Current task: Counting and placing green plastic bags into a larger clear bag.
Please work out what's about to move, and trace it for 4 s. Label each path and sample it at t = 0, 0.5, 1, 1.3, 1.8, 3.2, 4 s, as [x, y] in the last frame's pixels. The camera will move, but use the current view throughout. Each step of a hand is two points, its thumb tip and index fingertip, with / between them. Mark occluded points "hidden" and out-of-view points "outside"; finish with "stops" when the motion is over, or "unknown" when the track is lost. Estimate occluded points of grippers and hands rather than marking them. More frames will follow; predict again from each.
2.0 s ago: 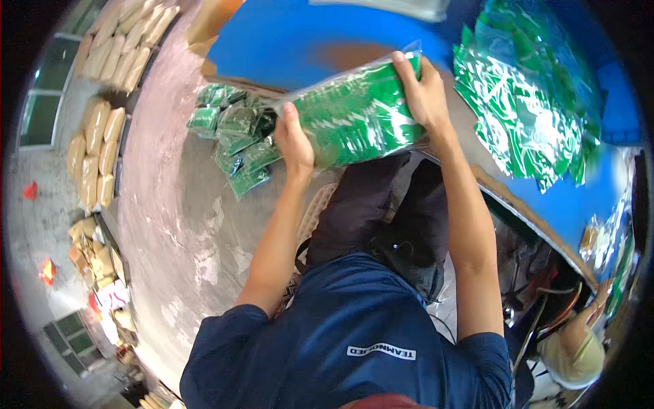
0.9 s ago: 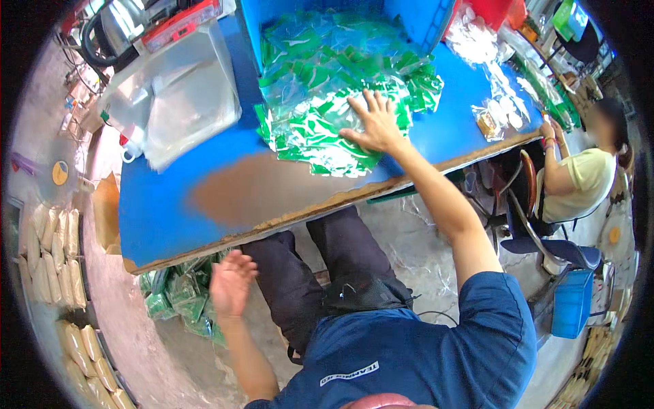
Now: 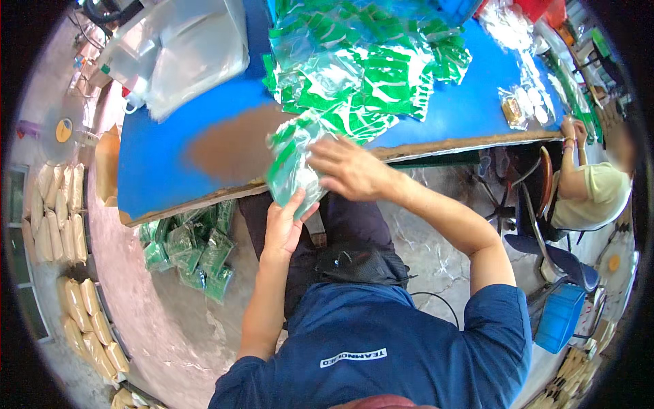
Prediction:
stack of small green plastic bags: [294, 169] [291, 189] [282, 181] [287, 193] [232, 202] [256, 189] [270, 200]
left hand: [300, 189]/[301, 180] [297, 210]/[297, 194] [296, 198]/[282, 177] [295, 210]/[295, 190] [246, 220]/[216, 202] [268, 209]/[259, 189] [276, 225]/[272, 203]
right hand: [322, 186]/[311, 158] [350, 142]/[353, 131] [353, 141]/[358, 111] [346, 158]/[347, 152] [281, 162]/[289, 127] [287, 127]/[297, 106] [341, 134]/[365, 93]

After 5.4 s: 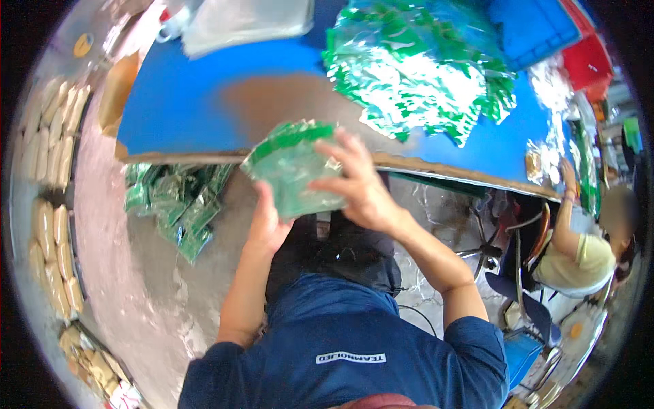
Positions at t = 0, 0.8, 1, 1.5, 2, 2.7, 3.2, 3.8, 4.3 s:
stack of small green plastic bags: [296, 169] [276, 168] [279, 162] [272, 169] [272, 173] [287, 159] [273, 157] [269, 164] [270, 169]
left hand: [282, 186]/[293, 174] [283, 194]/[280, 171] [288, 184]/[279, 163] [277, 200]/[276, 172] [278, 203]/[291, 171] [299, 189]/[289, 162] [283, 185]/[277, 159] [277, 195]/[272, 170] [276, 197]/[270, 173]
right hand: [343, 195]/[315, 185] [341, 139]/[350, 99] [331, 178]/[321, 157] [319, 156]/[305, 173] [352, 136]/[358, 114] [360, 75]/[368, 57] [324, 100]/[322, 85] [347, 85]/[364, 60] [347, 74]/[363, 47]

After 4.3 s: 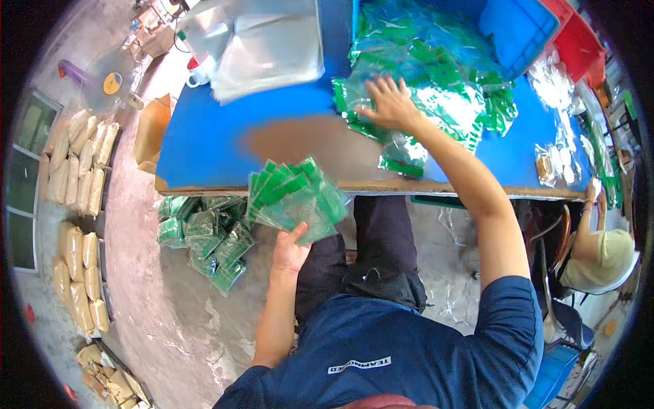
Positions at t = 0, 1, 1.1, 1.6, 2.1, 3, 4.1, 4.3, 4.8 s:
stack of small green plastic bags: [296, 199] [300, 187] [303, 193] [293, 186] [292, 189] [293, 194] [308, 138] [301, 126] [297, 132]
left hand: [302, 224]/[297, 203] [306, 216]/[303, 195] [307, 219]/[305, 198] [301, 211]/[301, 193] [296, 218]/[295, 198] [248, 193]/[294, 184] [303, 166]/[291, 133] [298, 168]/[281, 124] [305, 164]/[270, 109]
right hand: [358, 108]/[369, 80] [375, 114]/[366, 98] [378, 123]/[379, 110] [348, 124]/[335, 114] [328, 156]/[330, 155] [332, 194]/[330, 197] [318, 159]/[330, 111] [310, 147]/[326, 106] [309, 162]/[319, 106]

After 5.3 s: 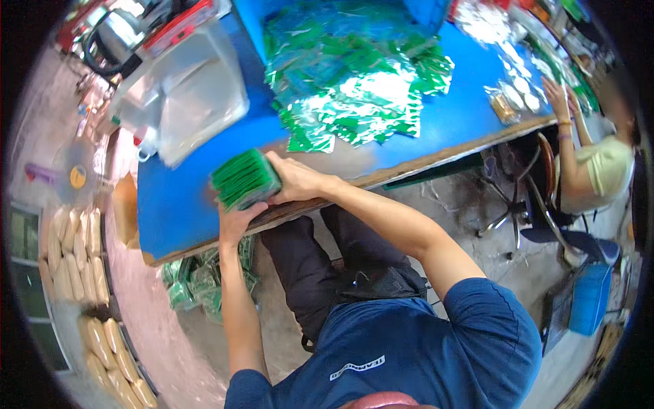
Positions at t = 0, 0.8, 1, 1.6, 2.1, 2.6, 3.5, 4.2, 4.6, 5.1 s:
stack of small green plastic bags: [245, 180] [245, 224] [264, 225] [269, 235] [269, 228] [263, 231] [262, 233] [268, 164] [266, 169] [269, 157]
left hand: [266, 204]/[255, 187] [235, 242]/[243, 223] [260, 243]/[266, 224] [271, 260]/[268, 238] [267, 261]/[273, 233] [258, 269]/[263, 238] [260, 265]/[264, 242] [283, 193]/[255, 158] [281, 190]/[244, 148] [278, 187]/[242, 158]
right hand: [271, 201]/[264, 161] [300, 130]/[312, 97] [314, 134]/[323, 101] [313, 193]/[304, 164] [307, 201]/[300, 195] [304, 156]/[315, 122] [274, 134]/[276, 107] [296, 187]/[285, 117] [281, 188]/[277, 145] [288, 165]/[289, 130]

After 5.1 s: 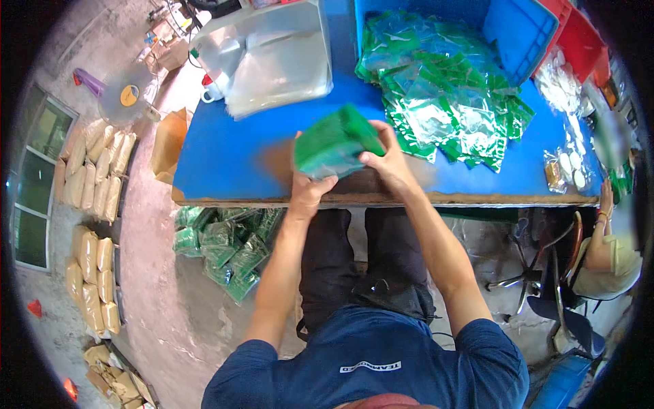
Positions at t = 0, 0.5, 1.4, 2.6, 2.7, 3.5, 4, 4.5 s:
stack of small green plastic bags: [335, 144] [344, 155] [369, 168] [388, 160] [384, 160] [356, 177] [390, 167] [424, 171]
large clear plastic bag: hidden hidden hidden [308, 122] [302, 135] [331, 104] [341, 142] [366, 158]
left hand: [335, 175]/[308, 135] [342, 181]/[323, 140] [322, 117]/[321, 114] [314, 124]/[302, 131] [319, 134]/[308, 135] [331, 131]/[322, 135] [337, 128]/[339, 133] [379, 156]/[368, 157]
right hand: [352, 158]/[361, 126] [349, 177]/[357, 120] [381, 155]/[371, 147] [412, 146]/[394, 145] [411, 146]/[393, 143] [356, 163]/[364, 147] [392, 146]/[390, 143] [430, 145]/[422, 146]

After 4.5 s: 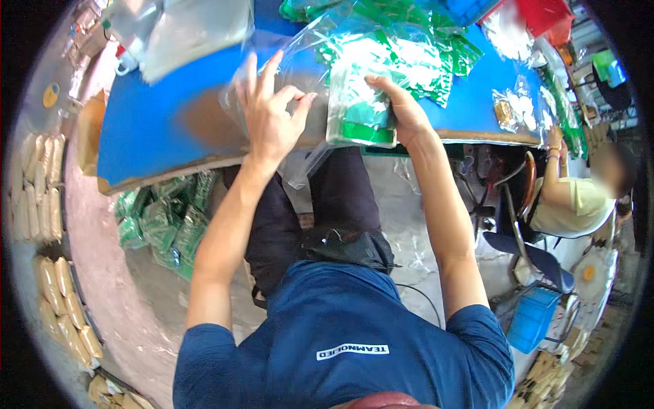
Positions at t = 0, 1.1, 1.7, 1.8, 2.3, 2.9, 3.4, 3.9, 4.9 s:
stack of small green plastic bags: [363, 105] [299, 52] [272, 92] [263, 90] [280, 105] [323, 106] [329, 99] [335, 84] [286, 120]
large clear plastic bag: [294, 97] [284, 63] [292, 103] [287, 103] [307, 113] [361, 96] [366, 90] [372, 84] [315, 137]
left hand: [308, 93]/[296, 96] [270, 114]/[266, 108] [353, 41]/[336, 26] [319, 54]/[298, 47] [350, 25]/[344, 23] outside [393, 18]/[416, 5] [239, 42]/[209, 35] [242, 117]/[257, 112]
right hand: [368, 76]/[358, 79] [289, 43]/[306, 29] [273, 100]/[280, 57] [264, 113]/[272, 64] [271, 112]/[287, 67] [303, 106]/[301, 98] [312, 104]/[314, 89] [342, 62]/[337, 60] [349, 81]/[297, 86]

